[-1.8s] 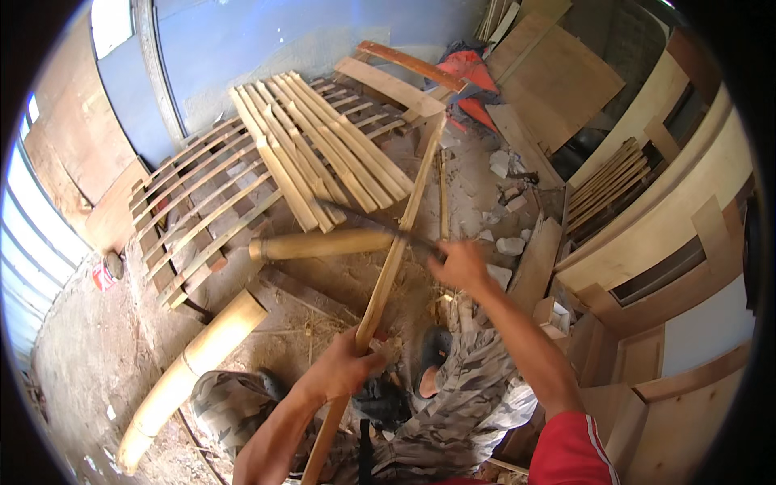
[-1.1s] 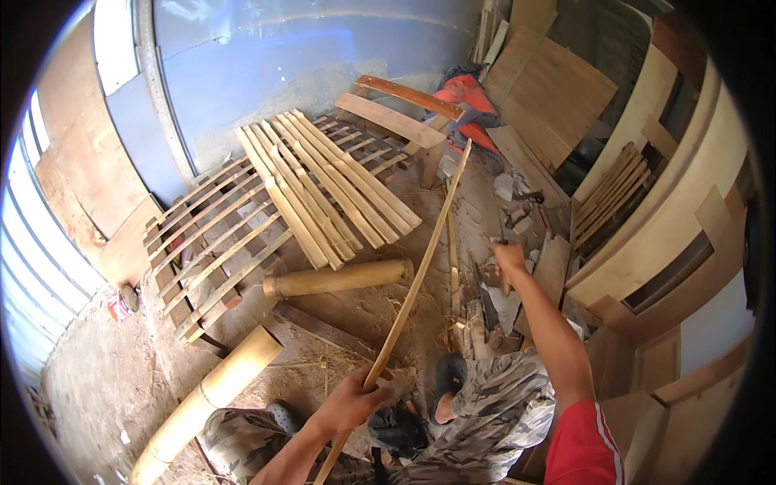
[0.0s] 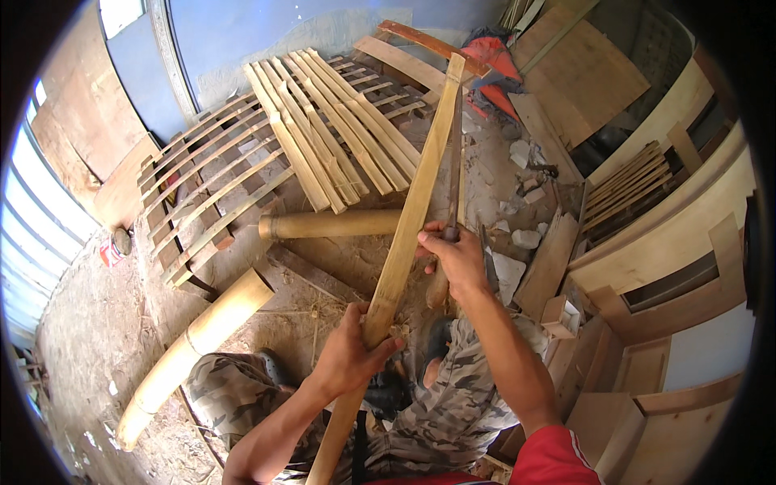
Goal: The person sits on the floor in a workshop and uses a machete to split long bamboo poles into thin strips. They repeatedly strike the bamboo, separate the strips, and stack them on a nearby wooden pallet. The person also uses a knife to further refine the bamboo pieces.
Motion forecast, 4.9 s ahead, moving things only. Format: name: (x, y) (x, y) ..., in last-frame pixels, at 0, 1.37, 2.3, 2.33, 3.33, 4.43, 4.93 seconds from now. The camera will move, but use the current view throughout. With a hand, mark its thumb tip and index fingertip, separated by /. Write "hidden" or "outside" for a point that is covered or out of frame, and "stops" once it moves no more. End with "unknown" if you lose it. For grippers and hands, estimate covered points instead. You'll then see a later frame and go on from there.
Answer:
flat bamboo strip: (395, 273) (402, 259) (372, 268) (370, 269) (356, 276) (355, 325) (359, 327)
machete: (456, 188) (490, 182) (430, 210) (433, 207) (364, 204) (349, 276) (355, 280)
left hand: (398, 342)/(373, 315) (375, 346)/(371, 324) (363, 318)/(374, 334) (361, 318)/(372, 336) (357, 241)/(372, 231) (365, 322)/(368, 318) (369, 324)/(370, 323)
right hand: (422, 235)/(426, 229) (470, 195)/(468, 211) (402, 258)/(393, 264) (405, 256)/(397, 262) (413, 253)/(426, 239) (408, 271)/(416, 260) (407, 269)/(416, 261)

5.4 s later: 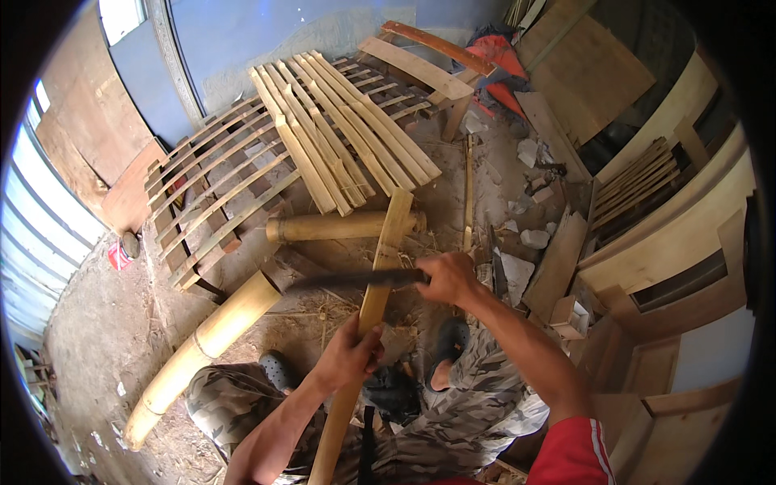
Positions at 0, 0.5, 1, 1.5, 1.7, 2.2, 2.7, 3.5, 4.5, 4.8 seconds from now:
machete: (366, 279) (374, 253) (383, 237) (372, 234) (364, 251) (381, 232) (383, 227) (398, 227) (390, 258) (400, 266)
left hand: (379, 328)/(379, 328) (379, 328)/(377, 329) (375, 333)/(369, 331) (368, 324)/(366, 327) (369, 325)/(368, 328) (368, 320)/(370, 324) (369, 323)/(372, 325) (364, 333)/(375, 334) (375, 340)/(384, 343) (381, 342)/(389, 346)
right hand: (417, 279)/(423, 267) (414, 277)/(419, 269) (414, 270)/(422, 263) (407, 272)/(413, 263) (405, 275)/(411, 265) (410, 271)/(414, 261) (414, 268)/(418, 257) (432, 258)/(436, 251) (445, 267)/(448, 253) (446, 277)/(450, 263)

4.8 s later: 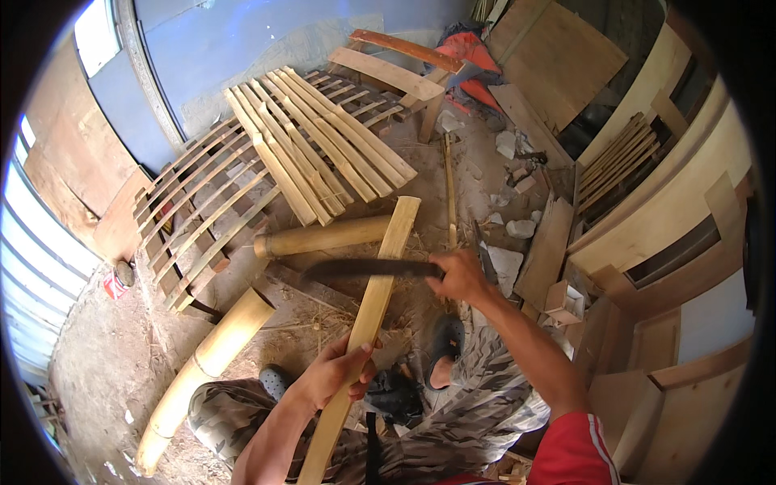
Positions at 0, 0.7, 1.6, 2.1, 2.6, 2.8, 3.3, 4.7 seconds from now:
flat bamboo strip: (363, 336) (372, 331) (365, 327) (364, 325) (371, 332) (376, 330) (368, 329) (354, 313)
machete: (383, 268) (396, 262) (431, 220) (370, 285) (394, 209) (389, 248) (374, 283) (365, 270)
left hand: (367, 342)/(377, 345) (376, 345)/(384, 348) (373, 334)/(377, 335) (372, 338)/(365, 314) (379, 344)/(373, 316) (381, 345)/(375, 315) (374, 345)/(365, 313) (358, 323)/(364, 316)
right hand: (429, 273)/(432, 259) (444, 267)/(446, 252) (461, 255)/(469, 250) (421, 292)/(432, 281) (429, 256)/(440, 248) (431, 267)/(439, 259) (426, 280)/(433, 272) (415, 288)/(428, 278)

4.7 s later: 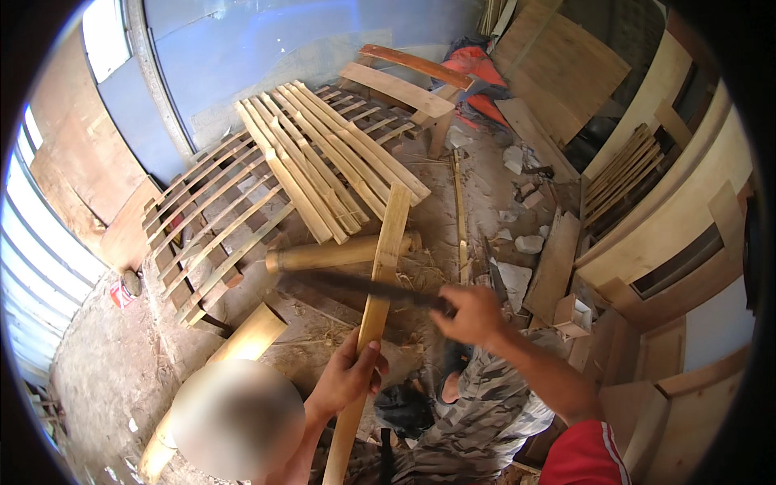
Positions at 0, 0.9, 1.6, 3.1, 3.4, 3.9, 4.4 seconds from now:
flat bamboo strip: (371, 332) (374, 335) (374, 348) (371, 347) (374, 350) (372, 345) (363, 339)
machete: (382, 290) (358, 301) (379, 267) (390, 254) (379, 275) (423, 238) (446, 234)
left hand: (376, 342)/(381, 335) (384, 344)/(383, 346) (385, 357)/(383, 363) (377, 357)/(370, 356) (377, 362)/(370, 360) (376, 347)/(383, 357) (357, 320)/(373, 337)
right hand: (430, 308)/(443, 298) (416, 302)/(422, 288) (427, 292)/(435, 283) (427, 291)/(433, 283) (428, 289)/(435, 284) (450, 267)/(460, 265) (434, 284)/(437, 289)

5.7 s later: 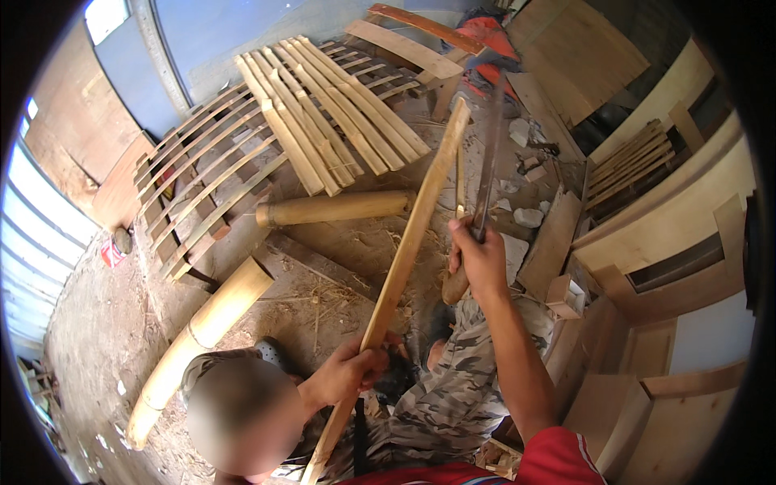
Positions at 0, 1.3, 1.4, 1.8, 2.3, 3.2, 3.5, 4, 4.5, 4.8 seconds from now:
flat bamboo strip: (393, 289) (360, 298) (358, 295) (368, 290) (367, 285) (379, 286) (379, 284) (371, 286) (371, 294) (382, 288)
machete: (489, 170) (345, 282) (337, 284) (360, 273) (352, 277) (368, 302) (370, 290) (379, 259) (397, 209) (452, 180)
left hand: (382, 356)/(397, 341) (384, 335)/(375, 311) (384, 335)/(374, 315) (385, 343)/(382, 311) (382, 335)/(381, 296) (389, 349)/(385, 301) (384, 342)/(380, 299) (380, 345)/(377, 302) (376, 355)/(374, 316) (377, 357)/(376, 313)
right hand: (453, 221)/(454, 235) (404, 297)/(406, 289) (400, 301)/(403, 292) (408, 287)/(418, 277) (407, 295)/(408, 284) (420, 287)/(427, 275) (422, 284)/(427, 271) (423, 277)/(432, 270) (430, 259)/(437, 251) (450, 231)/(461, 228)

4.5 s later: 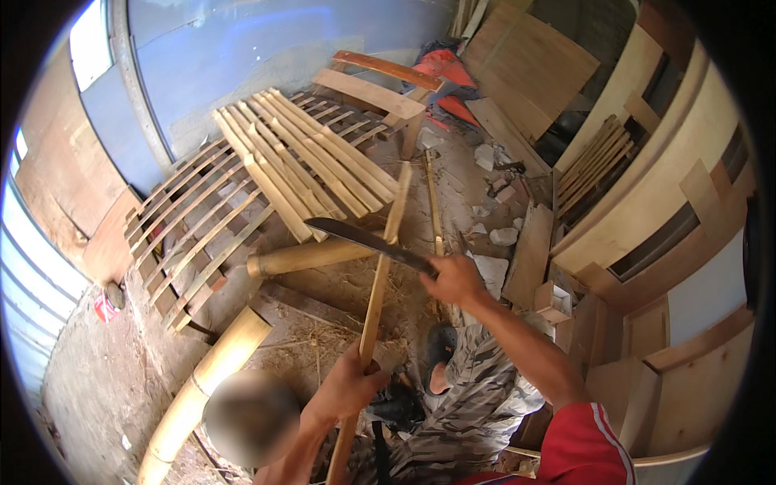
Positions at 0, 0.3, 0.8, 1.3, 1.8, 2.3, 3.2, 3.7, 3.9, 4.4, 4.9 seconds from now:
flat bamboo strip: (371, 323) (380, 316) (358, 299) (360, 299) (370, 308) (382, 323) (351, 308) (349, 303) (350, 295) (341, 291) (347, 288)
machete: (382, 246) (427, 213) (351, 304) (336, 316) (381, 251) (429, 201) (392, 187) (337, 292) (334, 347) (330, 315) (337, 295)
left hand: (383, 376)/(376, 343) (385, 378)/(377, 340) (379, 358)/(371, 324) (382, 359)/(375, 321) (386, 376)/(382, 336) (396, 378)/(388, 351) (339, 321)/(362, 324) (336, 299)/(358, 312) (336, 299)/(358, 317) (329, 294)/(351, 313) (333, 296)/(352, 314)
right hand: (418, 287)/(423, 278) (432, 259)/(441, 255) (404, 309)/(411, 296) (396, 303)/(406, 294) (414, 275)/(422, 266) (454, 234)/(462, 232) (421, 229)/(437, 231) (392, 308)/(397, 294) (390, 322)/(390, 307) (389, 305)/(390, 292) (387, 290)/(386, 273)

